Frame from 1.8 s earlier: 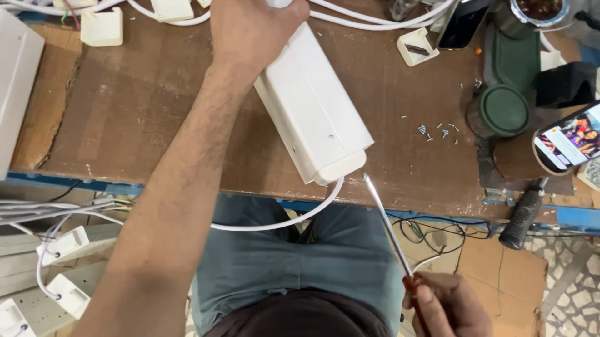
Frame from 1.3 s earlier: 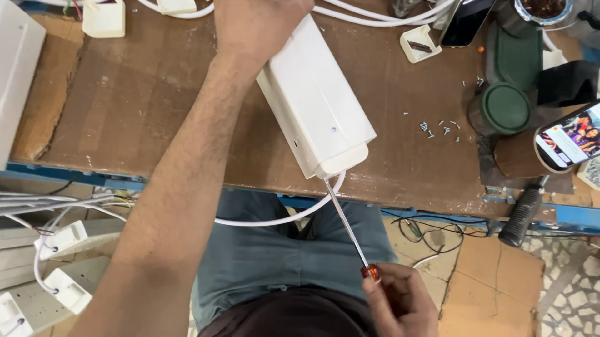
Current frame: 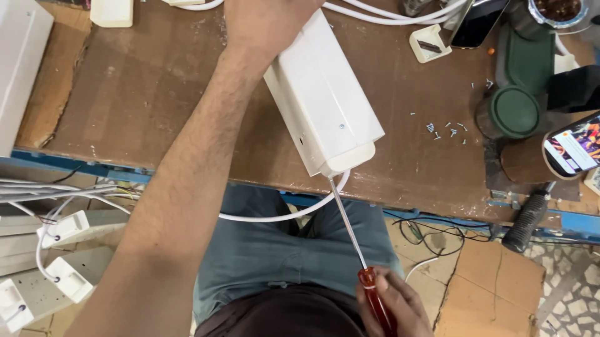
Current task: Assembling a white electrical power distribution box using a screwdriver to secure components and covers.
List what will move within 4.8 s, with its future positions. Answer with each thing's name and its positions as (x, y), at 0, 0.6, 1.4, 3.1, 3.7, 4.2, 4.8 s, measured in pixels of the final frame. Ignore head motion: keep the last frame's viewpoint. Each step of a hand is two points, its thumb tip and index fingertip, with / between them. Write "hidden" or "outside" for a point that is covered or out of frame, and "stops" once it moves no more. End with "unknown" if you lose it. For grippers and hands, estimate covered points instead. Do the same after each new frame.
red-handled screwdriver: (366, 271) (369, 271) (371, 267) hidden (414, 184) stops
white metal box with cable: (322, 94) (319, 97) (318, 92) (383, 192) outside (490, 327) (460, 269)
left hand: outside outside outside (329, 76)/(319, 28) (528, 296)/(493, 289) (411, 260)/(406, 259) (393, 258)/(390, 254)
right hand: (380, 283)/(362, 283) (370, 283)/(378, 270) (373, 280)/(378, 270) (424, 327)/(442, 277) outside outside outside

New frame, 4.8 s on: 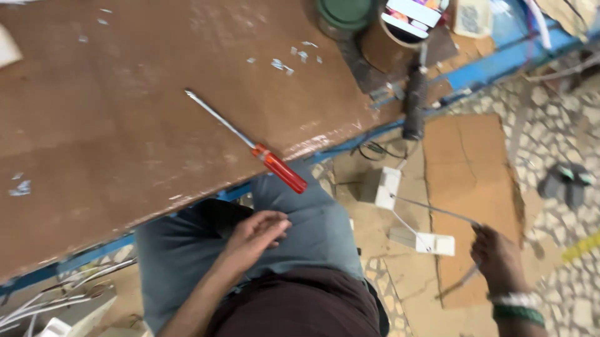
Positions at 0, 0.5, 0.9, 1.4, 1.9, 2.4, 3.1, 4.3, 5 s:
white metal box with cable: hidden hidden hidden hidden hidden outside (1, 112) (95, 58) (95, 58)
small square white plastic cover: (7, 47) (7, 47) (7, 47) (7, 47) (7, 47) (7, 47) (7, 47) (26, 54) (96, 174)
left hand: (280, 225)/(284, 219) (242, 251)/(248, 235) outside unknown

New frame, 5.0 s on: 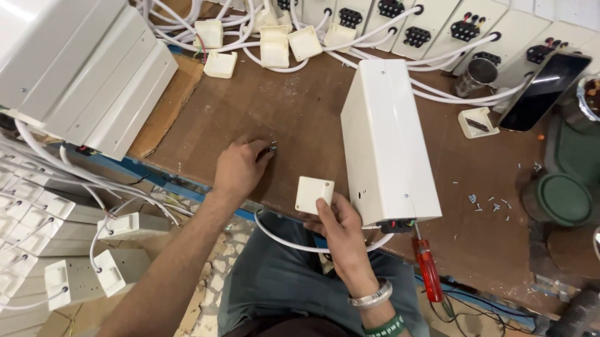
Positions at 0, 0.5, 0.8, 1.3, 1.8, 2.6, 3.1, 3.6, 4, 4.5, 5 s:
small square white plastic cover: (314, 195) (309, 188) (310, 189) (316, 188) (318, 189) (318, 198) (307, 191) (307, 191) (307, 188) (311, 194) (306, 204)
left hand: (269, 154)/(268, 145) (286, 163)/(282, 159) (297, 183)/(293, 180) (304, 189)/(303, 181) (305, 192)/(305, 180) (306, 192)/(307, 184) (263, 140)/(260, 134) (263, 146)/(259, 148) (294, 164)/(286, 163) (315, 176)/(305, 174) (319, 179)/(315, 177)

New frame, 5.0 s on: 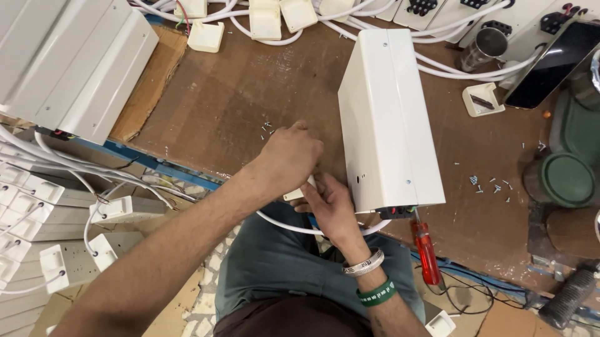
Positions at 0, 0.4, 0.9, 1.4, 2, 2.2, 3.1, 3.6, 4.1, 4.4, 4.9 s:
red-handled screwdriver: (420, 226) (420, 226) (420, 226) (420, 226) (420, 226) (420, 226) (434, 248) outside outside outside (455, 328)
small square white plastic cover: (299, 190) (297, 191) (297, 176) (303, 167) (302, 170) (306, 204) (367, 250) (375, 249) (393, 248) (422, 235) (417, 211)
small silver screw: hidden hidden (307, 160) (317, 152) (316, 155) (320, 186) hidden hidden hidden hidden hidden
small silver screw: hidden hidden hidden (292, 183) (291, 185) (296, 221) hidden hidden hidden hidden hidden
left hand: (312, 164)/(307, 162) (306, 166)/(304, 160) (302, 151)/(300, 144) (285, 187)/(287, 181) (285, 182)/(284, 174) (292, 201)/(298, 197) (359, 243)/(370, 251) (369, 242)/(376, 246) (385, 249)/(386, 253) (415, 240)/(408, 235) (416, 216)/(411, 215)
right hand: (304, 184)/(300, 180) (303, 184)/(298, 176) (310, 179)/(303, 173) (318, 170)/(309, 168) (318, 172)/(308, 171) (324, 210)/(313, 204) (429, 274)/(442, 255) outside outside outside outside

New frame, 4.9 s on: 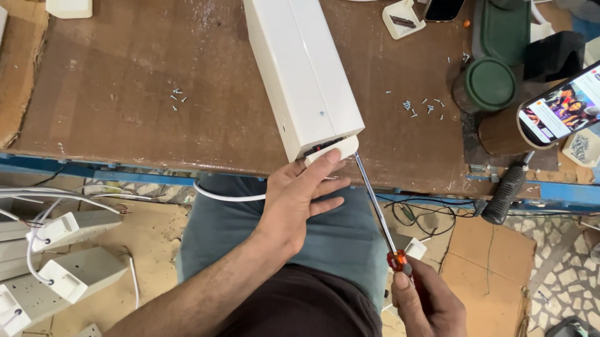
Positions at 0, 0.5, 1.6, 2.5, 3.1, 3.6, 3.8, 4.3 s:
red-handled screwdriver: (395, 255) (396, 256) (399, 223) (357, 242) (347, 229) stops
small square white plastic cover: (336, 152) (334, 147) (330, 122) (329, 121) (320, 119) stops
left hand: (331, 158)/(335, 157) (312, 152)/(329, 158) (308, 128)/(324, 137) (301, 126)/(319, 133) (304, 128)/(319, 129) (311, 131)/(322, 127) (308, 130)/(319, 125) (310, 142)/(327, 143)
right hand: (399, 278)/(402, 264) (415, 276)/(393, 272) (409, 236)/(389, 237) (358, 260)/(358, 254) (355, 242)/(354, 233) (357, 239)/(350, 235) (356, 238)/(349, 236) (361, 235)/(342, 239)

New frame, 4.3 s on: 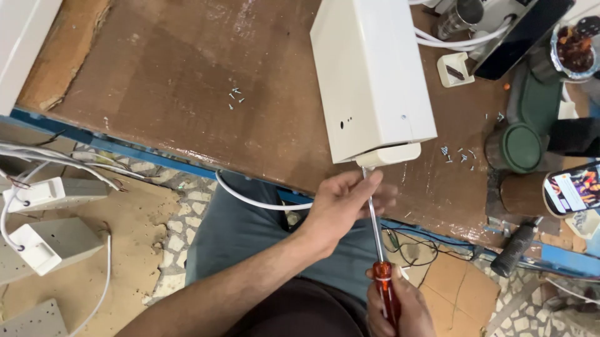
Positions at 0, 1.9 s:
white metal box with cable: (372, 77) (354, 83)
left hand: (373, 176)/(381, 177) outside
right hand: (394, 272)/(371, 272) (385, 272)/(384, 267)

